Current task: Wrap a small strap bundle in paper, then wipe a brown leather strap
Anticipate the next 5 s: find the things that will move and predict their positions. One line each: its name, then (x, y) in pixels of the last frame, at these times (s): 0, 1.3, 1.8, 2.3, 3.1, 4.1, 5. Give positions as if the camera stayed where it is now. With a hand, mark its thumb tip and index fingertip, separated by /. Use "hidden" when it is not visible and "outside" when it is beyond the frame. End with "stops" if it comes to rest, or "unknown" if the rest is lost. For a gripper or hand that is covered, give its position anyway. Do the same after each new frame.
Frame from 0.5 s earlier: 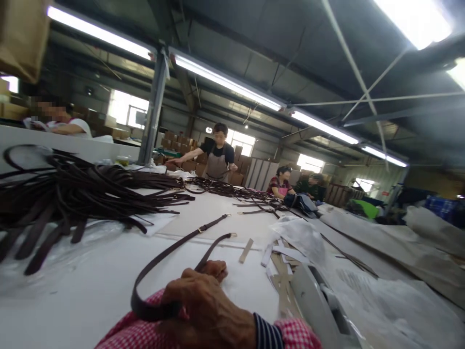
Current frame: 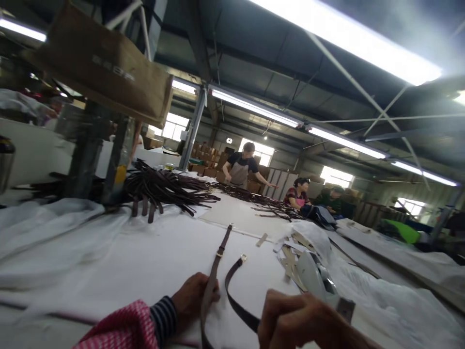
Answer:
brown leather strap with gold clasps: (243, 315) (246, 275) (260, 278) (265, 287) (284, 318) outside outside
small white tissue paper: hidden (215, 308) (209, 305) outside outside outside outside
left hand: (223, 293)/(212, 300) (215, 291)/(213, 298) (214, 274)/(205, 284) (226, 319)/(217, 334) outside outside outside
right hand: outside (228, 233)/(232, 242) (236, 244)/(233, 243) unknown

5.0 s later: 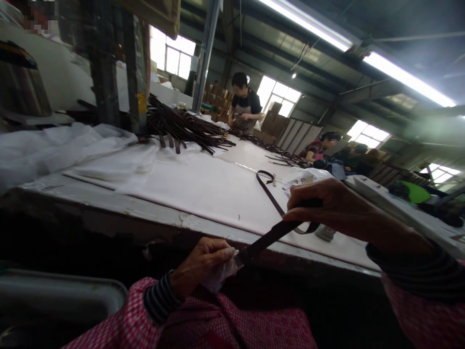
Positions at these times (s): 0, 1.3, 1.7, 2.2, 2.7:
small white tissue paper: (222, 271) (253, 242) (244, 235) (243, 241) (252, 245)
left hand: (237, 249)/(234, 266) (274, 258)/(269, 230) (261, 248)/(265, 234) (267, 256)/(267, 240) (257, 280)/(257, 260)
right hand: (282, 218)/(293, 223) (276, 221)/(285, 228) (294, 233)/(282, 229) (294, 233)/(295, 228) (294, 238)/(294, 231)

